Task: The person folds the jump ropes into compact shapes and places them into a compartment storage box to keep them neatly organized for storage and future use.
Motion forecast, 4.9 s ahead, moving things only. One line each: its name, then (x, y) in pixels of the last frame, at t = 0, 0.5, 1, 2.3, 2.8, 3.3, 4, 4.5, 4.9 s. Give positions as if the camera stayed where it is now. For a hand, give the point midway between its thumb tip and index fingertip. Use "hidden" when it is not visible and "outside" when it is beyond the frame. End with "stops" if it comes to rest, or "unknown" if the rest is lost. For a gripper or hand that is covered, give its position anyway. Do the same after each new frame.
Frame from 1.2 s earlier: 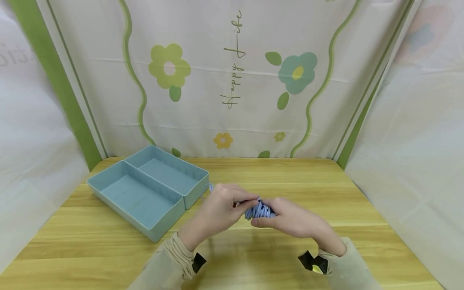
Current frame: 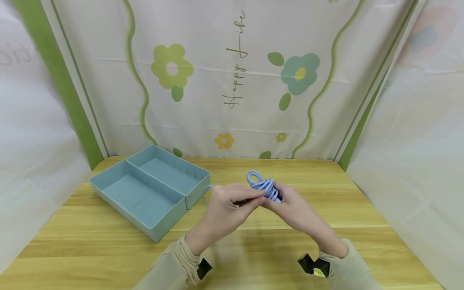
light blue jump rope: (266, 189) (270, 184) (271, 187) (274, 183) (272, 196) (267, 208) (264, 214) (262, 224) (260, 224)
left hand: (265, 199) (264, 196) (262, 205) (257, 213) (255, 218) (252, 216) (250, 210) (247, 215) (252, 213)
right hand: (258, 196) (263, 194) (263, 202) (273, 195) (274, 208) (269, 219) (266, 226) (264, 238) (261, 240)

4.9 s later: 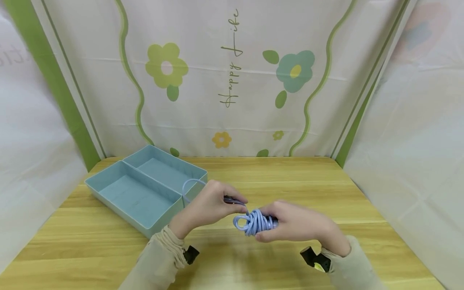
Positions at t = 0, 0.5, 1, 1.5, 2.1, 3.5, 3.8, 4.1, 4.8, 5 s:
light blue jump rope: (256, 222) (256, 210) (261, 187) (263, 181) (266, 178) (274, 176) (273, 179) (269, 179) stops
left hand: (248, 211) (252, 203) (255, 190) (255, 188) (260, 189) (257, 192) (242, 194) (242, 184) (234, 169) (235, 174)
right hand: (257, 238) (253, 220) (257, 194) (261, 185) (260, 186) (274, 181) (272, 188) (269, 188) (264, 184) (261, 185)

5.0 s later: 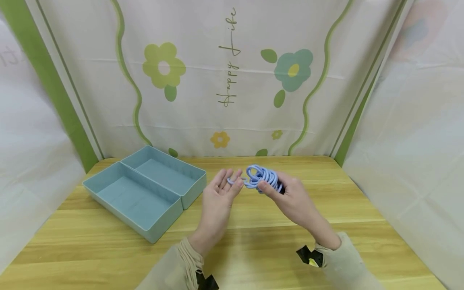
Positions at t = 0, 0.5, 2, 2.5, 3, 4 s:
light blue jump rope: (265, 179) (265, 180) (259, 185) stops
left hand: (233, 174) (243, 186) (242, 185) (242, 175) (244, 178) (247, 182)
right hand: (259, 185) (260, 185) (254, 192) (255, 193) (256, 191) (259, 195)

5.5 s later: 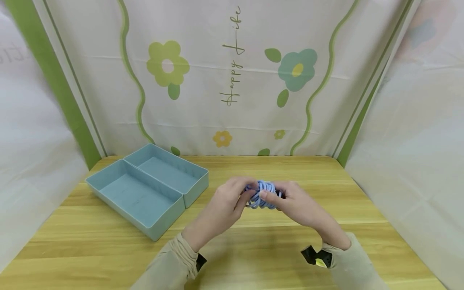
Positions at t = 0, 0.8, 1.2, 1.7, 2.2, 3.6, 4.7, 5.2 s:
light blue jump rope: (264, 195) (261, 199) (260, 199) (259, 199) (260, 200) (257, 201) stops
left hand: (256, 191) (248, 185) (247, 185) (247, 184) (247, 184) (245, 181) (242, 176) (240, 173)
right hand: (262, 199) (258, 204) (257, 206) (257, 206) (257, 206) (254, 209) (250, 213) (253, 220)

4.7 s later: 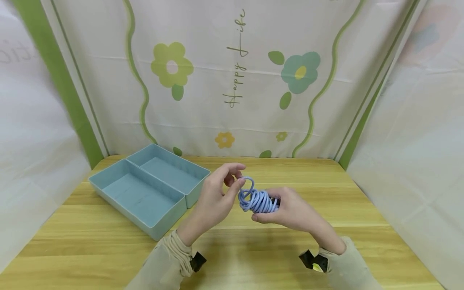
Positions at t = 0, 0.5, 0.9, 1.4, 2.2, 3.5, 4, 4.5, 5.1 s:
light blue jump rope: (258, 201) (256, 204) (256, 202) (263, 185) (259, 184) (250, 182) stops
left hand: (246, 177) (244, 174) (243, 174) (248, 175) (251, 187) (253, 183) stops
right hand: (253, 215) (256, 221) (252, 216) (255, 197) (253, 197) (251, 185) stops

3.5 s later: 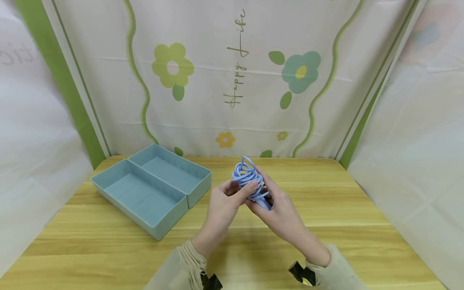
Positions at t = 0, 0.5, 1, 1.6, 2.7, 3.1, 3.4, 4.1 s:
light blue jump rope: (251, 182) (251, 183) (251, 183) (250, 183) (247, 181) (243, 181) (235, 182) (204, 170)
left hand: (254, 182) (254, 182) (254, 182) (254, 182) (251, 180) (246, 179) (238, 179) (204, 167)
right hand: (251, 185) (251, 185) (251, 185) (252, 185) (252, 186) (249, 187) (249, 189) (260, 198)

